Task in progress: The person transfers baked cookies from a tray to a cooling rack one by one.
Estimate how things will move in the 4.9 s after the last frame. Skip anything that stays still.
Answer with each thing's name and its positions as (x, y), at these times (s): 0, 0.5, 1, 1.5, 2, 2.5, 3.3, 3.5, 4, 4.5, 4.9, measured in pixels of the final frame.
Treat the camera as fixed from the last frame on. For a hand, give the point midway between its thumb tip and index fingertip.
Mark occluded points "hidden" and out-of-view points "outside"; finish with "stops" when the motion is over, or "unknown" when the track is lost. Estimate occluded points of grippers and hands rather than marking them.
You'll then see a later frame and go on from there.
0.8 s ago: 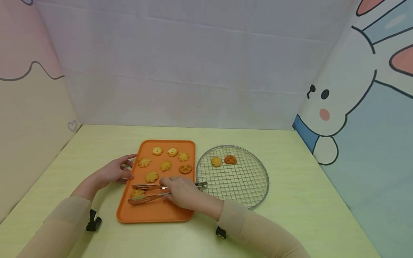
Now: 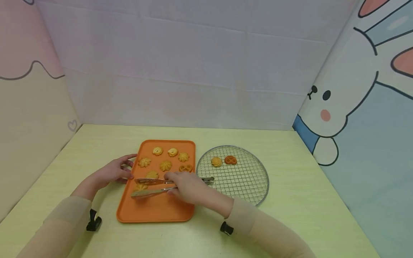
metal tongs: (170, 186) (178, 180) (189, 174) (204, 168) (222, 169) (234, 169) (240, 172) stops
golden star-shaped cookie: (141, 188) (147, 182) (158, 175) (172, 167) (189, 165) (203, 165) (212, 169) (212, 171) (210, 172) stops
right hand: (164, 186) (172, 182) (183, 176) (197, 171) (216, 170) (227, 171) (233, 174) stops

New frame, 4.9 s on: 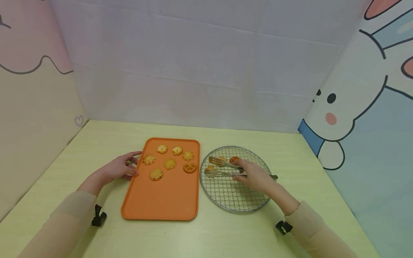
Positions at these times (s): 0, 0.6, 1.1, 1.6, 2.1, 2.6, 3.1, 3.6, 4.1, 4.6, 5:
metal tongs: (240, 171) (233, 166) (223, 163) (216, 162) (215, 163) (213, 164) (212, 164) (211, 164) (213, 162) (219, 160) (226, 160)
brown pretzel-shaped cookie: (190, 168) (190, 168) (190, 168) (190, 168) (190, 168) (189, 167) (189, 167) (188, 167) (188, 164) (192, 160) (198, 159)
right hand: (232, 171) (225, 166) (216, 164) (209, 164) (208, 164) (207, 165) (206, 165) (205, 166) (206, 164) (212, 162) (220, 161)

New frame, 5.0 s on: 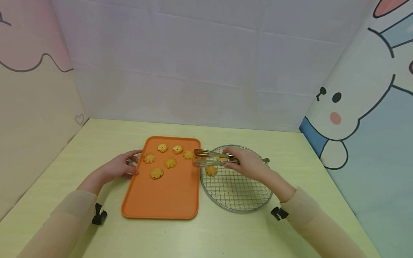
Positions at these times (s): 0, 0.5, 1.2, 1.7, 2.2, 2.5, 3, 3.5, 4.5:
metal tongs: (228, 160) (240, 160) (258, 168) (257, 171) (255, 171) (255, 171) (255, 172) (254, 170) (235, 156)
brown pretzel-shaped cookie: (200, 158) (210, 157) (227, 162) (229, 166) (227, 168) (227, 168) (227, 170) stops
right hand: (222, 160) (233, 162) (249, 169) (249, 172) (247, 173) (247, 173) (247, 173) (246, 170) (228, 155)

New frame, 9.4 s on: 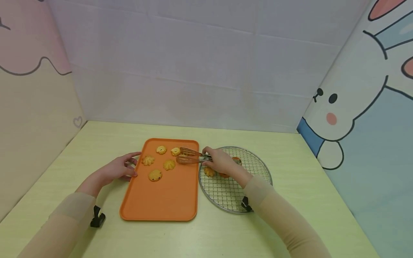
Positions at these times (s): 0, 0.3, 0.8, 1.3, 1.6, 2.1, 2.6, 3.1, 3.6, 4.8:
metal tongs: (207, 158) (208, 158) (212, 158) (216, 155) (221, 154) (232, 156) (241, 162) (241, 174) (242, 181) (241, 183)
golden flower-shaped cookie: (185, 156) (185, 156) (188, 156) (191, 152) (195, 150) (203, 152) (210, 157) (210, 169) (212, 177) (212, 183)
right hand: (201, 159) (202, 160) (205, 159) (210, 156) (214, 155) (224, 157) (233, 163) (235, 175) (235, 182) (234, 185)

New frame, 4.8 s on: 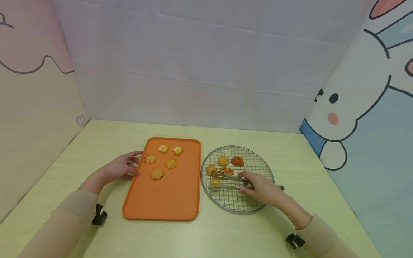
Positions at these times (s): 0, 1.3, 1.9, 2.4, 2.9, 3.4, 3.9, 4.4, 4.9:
metal tongs: (245, 183) (228, 168) (208, 165) (195, 172) (187, 177) stops
right hand: (237, 185) (220, 169) (201, 167) (186, 172) (179, 178) stops

